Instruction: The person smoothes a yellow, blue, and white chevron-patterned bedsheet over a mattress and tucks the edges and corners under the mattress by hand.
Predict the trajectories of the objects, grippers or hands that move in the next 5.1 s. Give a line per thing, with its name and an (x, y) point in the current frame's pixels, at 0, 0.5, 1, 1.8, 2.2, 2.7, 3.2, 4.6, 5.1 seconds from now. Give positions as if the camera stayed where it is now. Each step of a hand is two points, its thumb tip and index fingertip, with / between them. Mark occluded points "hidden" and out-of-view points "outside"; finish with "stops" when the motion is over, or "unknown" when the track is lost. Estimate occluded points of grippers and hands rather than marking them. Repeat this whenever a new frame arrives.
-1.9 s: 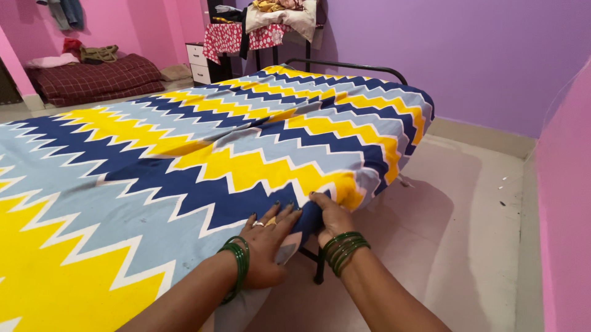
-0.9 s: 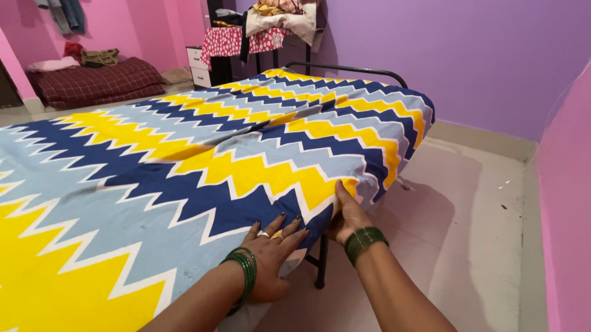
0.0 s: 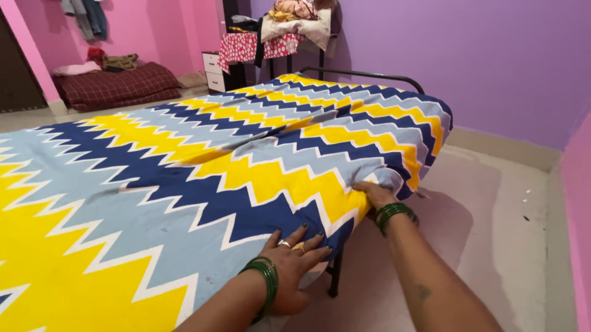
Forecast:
yellow, blue and white chevron bedsheet: (203, 171) (205, 175) (197, 187) (165, 196) (159, 196) (163, 198) (156, 203) (138, 210) (142, 216)
left hand: (303, 299)/(327, 248) (303, 279)/(294, 217) (291, 316)/(288, 245) outside/(204, 283) outside/(207, 293) outside/(199, 319) outside outside/(175, 312) outside
right hand: (355, 181)/(355, 183) (307, 211)/(299, 201) (332, 194)/(332, 180) (281, 251)/(249, 240) (281, 255)/(248, 249) (319, 259)/(281, 216) (338, 219)/(304, 213) (173, 302)/(151, 278) (214, 246)/(195, 230)

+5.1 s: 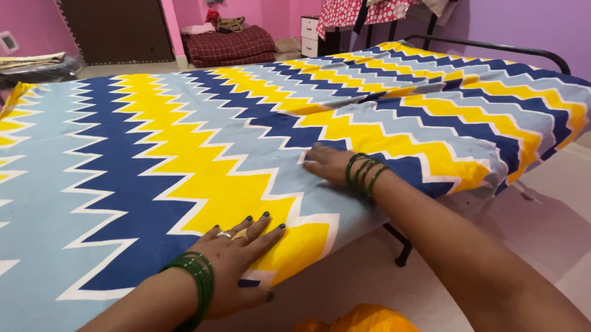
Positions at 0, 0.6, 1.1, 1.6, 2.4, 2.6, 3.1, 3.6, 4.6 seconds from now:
yellow, blue and white chevron bedsheet: (277, 143) (267, 143) (242, 146) (210, 157) (163, 169) (169, 168) (153, 172) (124, 174) (65, 191)
left hand: (269, 297)/(282, 229) (194, 331)/(191, 250) (150, 291)/(172, 245) (162, 302)/(172, 268) outside/(102, 305) outside/(91, 301) outside/(16, 316) outside outside
right hand: (319, 184)/(303, 169) (235, 318)/(199, 244) (210, 282)/(178, 251) (210, 306)/(176, 257) (149, 308)/(119, 285) (149, 316)/(112, 282) outside/(42, 309) outside outside

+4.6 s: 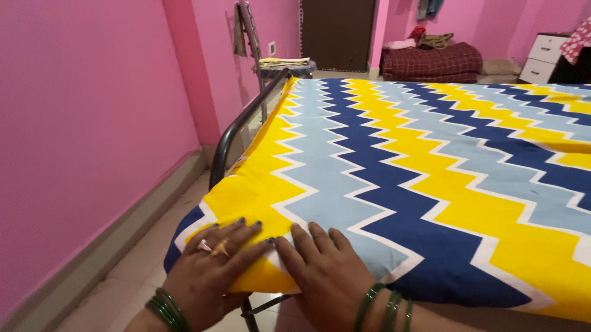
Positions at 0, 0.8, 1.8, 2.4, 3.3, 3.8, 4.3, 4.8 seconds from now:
yellow, blue and white chevron bedsheet: (416, 171) (396, 168) (401, 167) (411, 168) (435, 176) (449, 175) (459, 177) (452, 173)
left hand: (249, 287)/(267, 240) (206, 262)/(187, 210) (198, 214)/(208, 212) (244, 189)/(237, 191) (281, 209)/(294, 171) (268, 214)/(287, 198) (269, 222)/(284, 201) (272, 218)/(285, 194)
right hand: (298, 282)/(283, 239) (260, 278)/(243, 229) (253, 277)/(227, 225) (245, 285)/(228, 226) (238, 285)/(221, 240) (275, 288)/(253, 254) (479, 269)/(478, 238) (485, 244)/(476, 219)

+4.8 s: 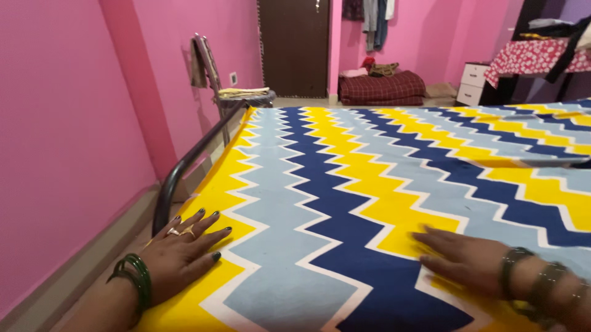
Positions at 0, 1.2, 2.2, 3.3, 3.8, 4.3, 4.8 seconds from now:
yellow, blue and white chevron bedsheet: (388, 194) (378, 173) (426, 175) (468, 161) (480, 155) (468, 171) (487, 169)
left hand: (214, 258)/(229, 230) (219, 267)/(226, 245) (314, 211)/(310, 193) (349, 205)/(324, 185) (419, 196)/(383, 180) (443, 192)/(413, 174) (428, 188)/(407, 174)
right hand: (424, 261)/(416, 235) (298, 206)/(294, 190) (314, 214)/(312, 191) (474, 193)/(466, 177) (558, 183)/(548, 172) (544, 185)/(539, 172) (543, 182)/(537, 171)

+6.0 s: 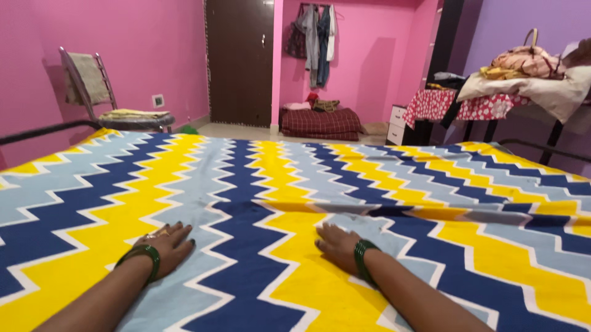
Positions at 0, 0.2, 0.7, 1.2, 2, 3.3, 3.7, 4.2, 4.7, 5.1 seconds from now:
yellow, blue and white chevron bedsheet: (282, 217) (276, 215) (258, 211) (243, 214) (269, 201) (326, 225) (326, 217) (331, 217) (341, 214) (334, 211)
left hand: (192, 244)/(188, 226) (191, 245)/(186, 228) (190, 246)/(186, 227) (193, 252)/(189, 231) (223, 254)/(229, 228) (281, 214)/(283, 208) (281, 204)/(279, 204) (279, 203)/(275, 198) (314, 204)/(314, 199) (295, 194)/(296, 192)
right hand: (321, 252)/(317, 232) (324, 244)/(322, 230) (353, 241)/(352, 230) (320, 253)/(315, 238) (261, 233)/(262, 228) (347, 217)/(346, 209) (344, 195)/(343, 195) (345, 205)/(341, 199) (383, 206)/(381, 206) (372, 204)/(378, 207)

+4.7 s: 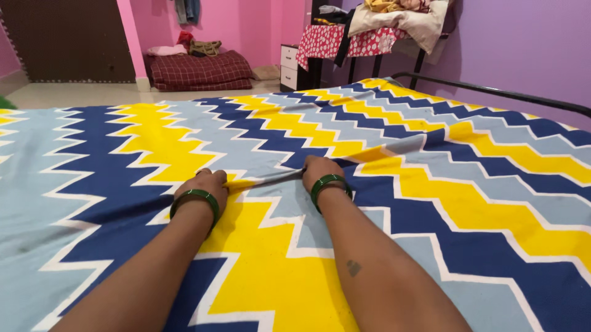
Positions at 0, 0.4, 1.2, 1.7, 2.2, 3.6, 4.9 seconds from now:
yellow, blue and white chevron bedsheet: (263, 189) (254, 187) (227, 185) (190, 187) (178, 213) (266, 220) (296, 226)
left hand: (226, 187)/(224, 179) (194, 177)/(195, 173) (189, 169)/(188, 173) (178, 274)/(172, 236) (167, 291)/(169, 252) (199, 298)/(188, 253) (198, 319)/(194, 266)
right hand: (310, 168)/(307, 167) (297, 168)/(304, 169) (274, 174)/(281, 166) (250, 180)/(250, 176) (197, 253)/(193, 231) (255, 331)/(253, 282) outside

